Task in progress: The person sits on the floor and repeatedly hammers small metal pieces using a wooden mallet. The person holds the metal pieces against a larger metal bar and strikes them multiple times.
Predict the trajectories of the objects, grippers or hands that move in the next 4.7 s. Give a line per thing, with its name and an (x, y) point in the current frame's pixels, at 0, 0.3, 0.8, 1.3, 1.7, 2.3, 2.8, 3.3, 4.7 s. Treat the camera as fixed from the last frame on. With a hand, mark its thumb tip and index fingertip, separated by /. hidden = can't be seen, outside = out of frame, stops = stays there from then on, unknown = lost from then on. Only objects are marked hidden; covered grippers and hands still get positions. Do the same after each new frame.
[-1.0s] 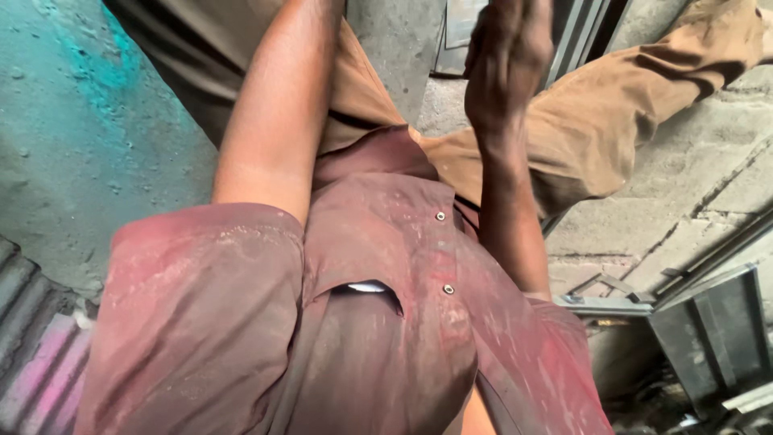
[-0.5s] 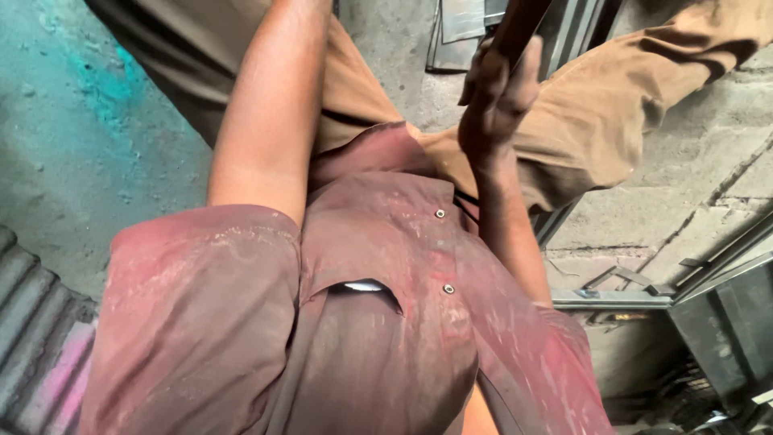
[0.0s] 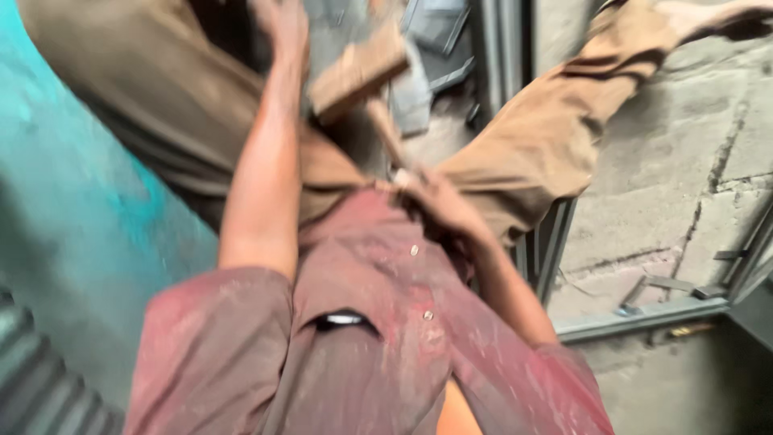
wooden mallet: (367, 92) (373, 123) (374, 134) (371, 135) (350, 133) (361, 121) (363, 126) (364, 127) (367, 138)
small folded metal plate: hidden outside (404, 46) (420, 29) (408, 33) (411, 33) (428, 32) (421, 31) (419, 10)
left hand: outside outside (418, 31)/(417, 17) (411, 47)/outside (399, 54)/outside (401, 35)/outside (423, 27)/(412, 18) (409, 42)/(391, 2) (410, 1)/(396, 6)
right hand: (406, 181)/(405, 181) (390, 197)/(387, 179) (380, 192)/(374, 179) (377, 189)/(371, 181) (351, 190)/(350, 179) (368, 189)/(368, 181) (366, 189)/(361, 186) (367, 189)/(359, 187) (360, 188)/(347, 185)

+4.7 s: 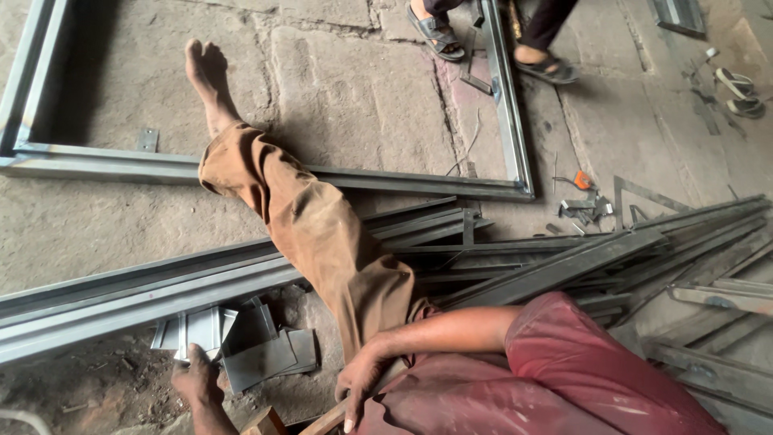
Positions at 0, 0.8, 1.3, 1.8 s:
right hand: (353, 429)/(354, 422) (332, 320)/(317, 300) (665, 176)/(639, 174) (369, 319)/(377, 307)

